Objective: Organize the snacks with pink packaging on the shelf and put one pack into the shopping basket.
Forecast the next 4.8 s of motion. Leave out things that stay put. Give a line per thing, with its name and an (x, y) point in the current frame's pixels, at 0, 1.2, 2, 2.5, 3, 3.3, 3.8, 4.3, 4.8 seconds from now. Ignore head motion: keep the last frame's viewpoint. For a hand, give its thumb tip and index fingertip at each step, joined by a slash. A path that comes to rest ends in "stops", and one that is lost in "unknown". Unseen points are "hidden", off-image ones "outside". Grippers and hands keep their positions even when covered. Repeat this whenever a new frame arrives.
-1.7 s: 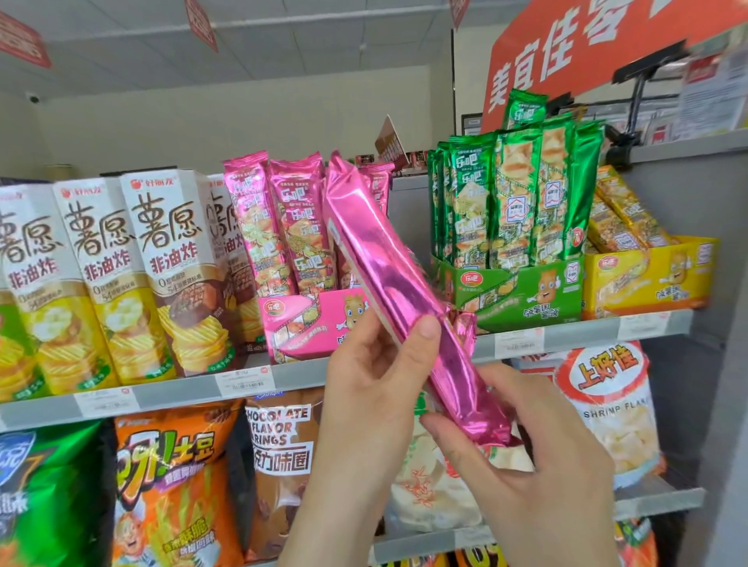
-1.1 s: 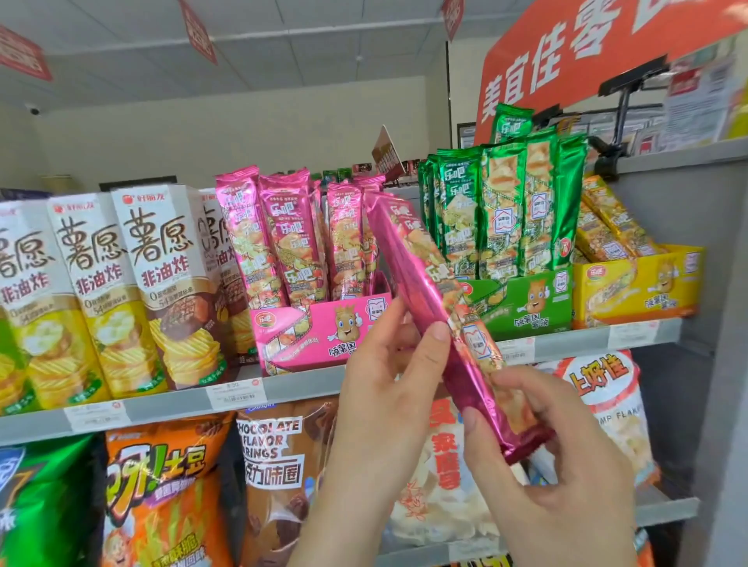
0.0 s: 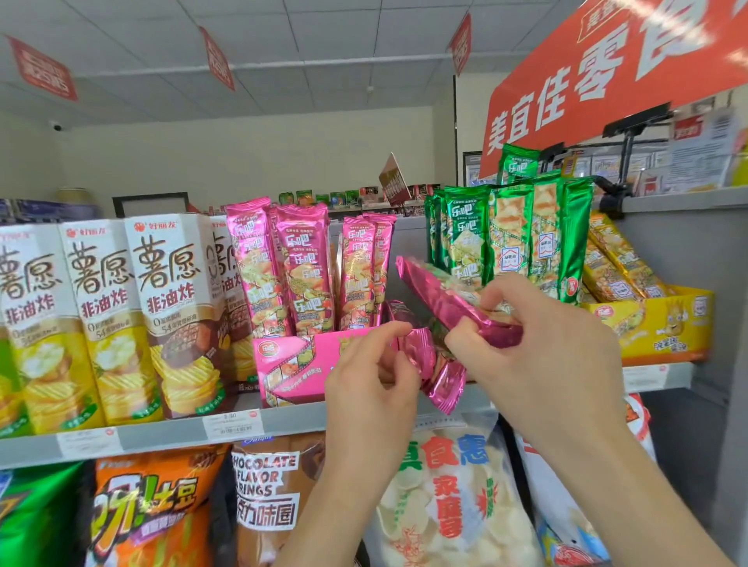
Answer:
pink snack pack: (453, 303) (422, 312) (443, 325) stops
pink snack pack: (356, 276) (356, 276) (359, 263) (474, 258) (453, 302) (438, 344) (391, 320) (440, 328) (461, 255)
left hand: (398, 353)/(417, 327) (385, 303)/(375, 251) (316, 263)/(323, 216) (399, 307)/(408, 270) (426, 395)/(419, 334) (425, 355)/(419, 354) (370, 305)/(399, 300) (414, 291)/(448, 306) (314, 282)/(312, 238)
right hand: (456, 325)/(483, 318) (431, 331)/(420, 301) (347, 246)/(362, 203) (529, 161)/(540, 138) (483, 238)/(468, 207) (409, 353)/(406, 272) (388, 497)/(427, 315) (429, 399)/(455, 311) (450, 285)/(459, 246)

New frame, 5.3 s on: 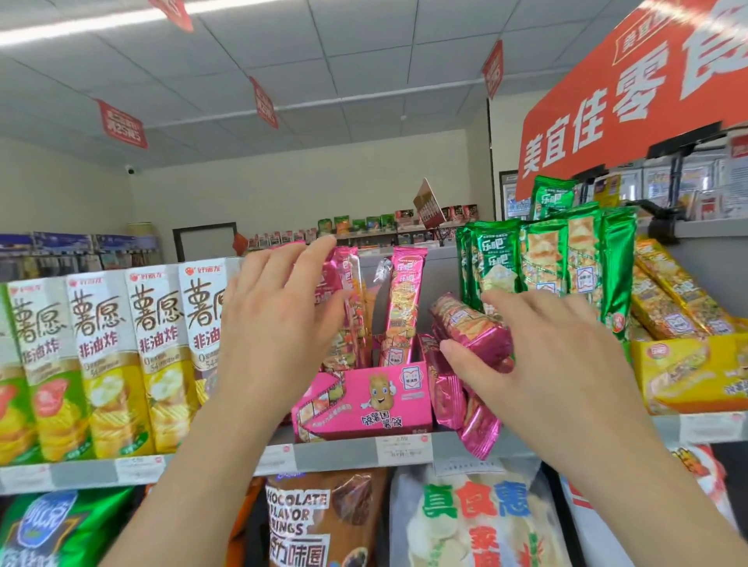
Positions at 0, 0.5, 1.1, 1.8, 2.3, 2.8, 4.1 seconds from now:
torn pink snack pack: (376, 298) (349, 304) (350, 288) (348, 235) (457, 479) (535, 543) outside
left hand: (337, 291)/(320, 239) (325, 294)/(312, 242) (298, 300)/(299, 249) (301, 267)/(307, 226) (437, 470)/(431, 430) outside/(566, 527) outside
right hand: (448, 342)/(480, 305) (355, 293)/(364, 285) (353, 276)/(382, 253) (353, 222)/(408, 162) (502, 492)/(487, 402) (584, 532)/(546, 444) unknown

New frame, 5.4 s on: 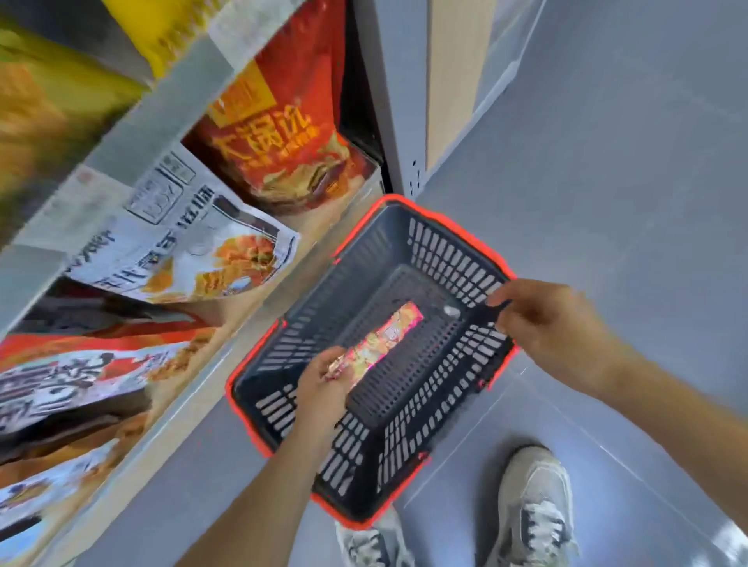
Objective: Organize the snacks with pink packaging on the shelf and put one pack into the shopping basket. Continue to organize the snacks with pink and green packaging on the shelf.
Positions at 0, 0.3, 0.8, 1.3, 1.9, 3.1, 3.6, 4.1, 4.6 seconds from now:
torn pink snack pack: (374, 345) (394, 323) (384, 357) (384, 357) hidden hidden hidden hidden hidden
left hand: (351, 376)/(347, 355) (362, 361)/(348, 334) (273, 481)/(295, 480) unknown
right hand: (508, 318)/(486, 315) (441, 345)/(426, 333) (553, 461)/(501, 431) unknown

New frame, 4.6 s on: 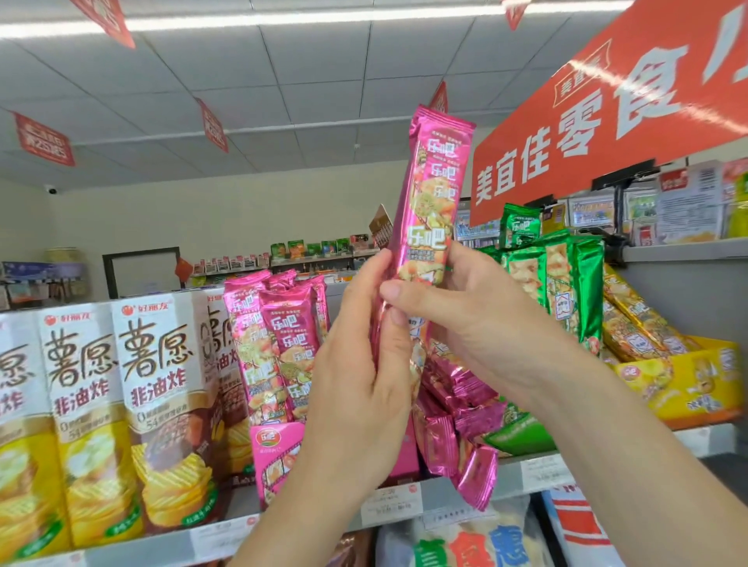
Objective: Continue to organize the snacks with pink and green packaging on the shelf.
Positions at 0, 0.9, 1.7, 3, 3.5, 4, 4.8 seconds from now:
pink snack pack: (425, 246) (421, 269) (469, 232) (445, 219) (459, 241) (481, 316) (451, 341)
pink snack pack: hidden hidden (391, 351) hidden hidden hidden (357, 343)
left hand: (409, 306)/(400, 242) (470, 365)/(427, 290) (386, 320)/(382, 298) (286, 95)/(305, 109) (431, 222)/(408, 177) (383, 210)/(375, 182) (365, 319)/(356, 243)
right hand: (383, 295)/(386, 265) (396, 274)/(399, 254) (461, 235)/(460, 177) (399, 300)/(404, 274) (407, 293)/(417, 292) (429, 412)/(423, 337) (424, 315)/(417, 315)

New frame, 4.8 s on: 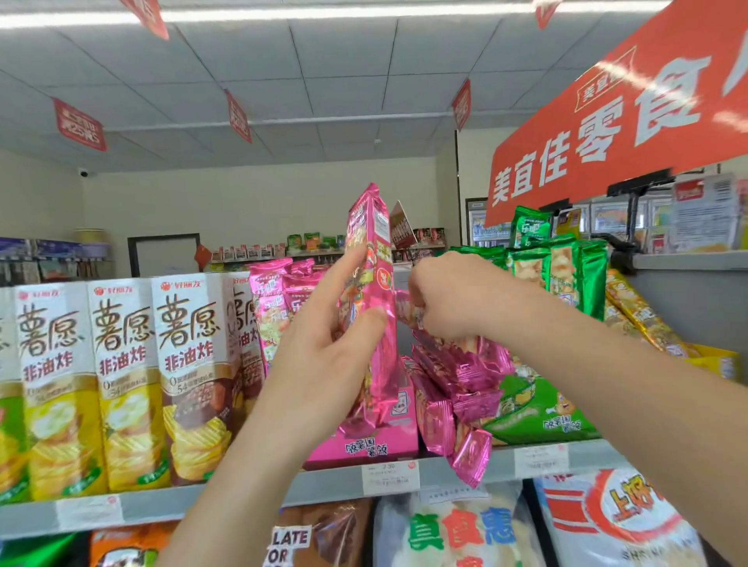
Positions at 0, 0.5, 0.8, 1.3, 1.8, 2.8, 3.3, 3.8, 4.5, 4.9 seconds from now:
pink snack pack: (369, 310) (380, 337) (401, 300) (420, 282) (416, 277) (359, 287) (378, 328) (371, 350) stops
pink snack pack: (313, 332) (313, 332) (313, 332) (313, 332) (313, 332) (313, 332) (313, 332) (316, 314) (323, 215) (324, 184)
left hand: (376, 305)/(372, 235) (407, 329)/(402, 271) (452, 326)/(416, 255) (460, 388)/(419, 291) (447, 359)/(414, 285) (338, 327)/(334, 263) (343, 332)/(353, 255) (344, 306)/(361, 234) (334, 143)/(262, 70) (382, 222)/(370, 200)
right hand: (432, 307)/(425, 306) (429, 284)/(439, 302) (400, 253)/(408, 253) (430, 247)/(417, 245) (408, 252)/(427, 207) (353, 270)/(372, 216) (385, 311)/(375, 263) (368, 304)/(359, 283) (349, 295)/(340, 250) (332, 288)/(340, 233)

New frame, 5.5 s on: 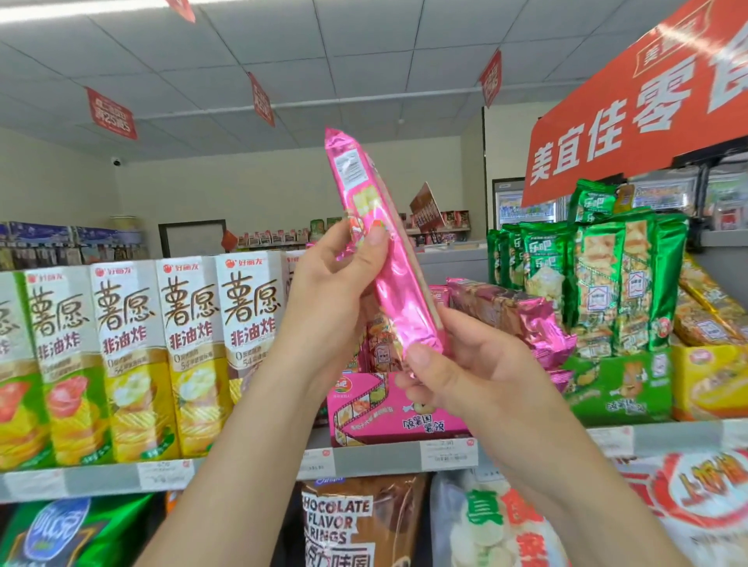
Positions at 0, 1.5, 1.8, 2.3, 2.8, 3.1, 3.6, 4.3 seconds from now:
pink snack pack: (510, 316) (510, 316) (510, 316) (475, 344) (473, 341) (465, 227) (470, 252) (456, 291)
pink snack pack: (387, 251) (424, 252) (421, 287) (434, 310) (435, 289) (422, 248) (436, 315) hidden
left hand: (386, 235)/(393, 222) (425, 259)/(418, 220) (412, 299)/(397, 268) (447, 323)/(418, 308) (432, 332)/(411, 278) (415, 293)/(413, 280) (424, 344)/(424, 311) (465, 317)/(428, 310)
right hand: (402, 357)/(392, 309) (469, 194)/(462, 179) (430, 273)/(429, 201) (436, 309)/(427, 279) (439, 305)/(445, 219) (443, 191)/(464, 98) (453, 213)/(465, 163) (452, 257)/(432, 237)

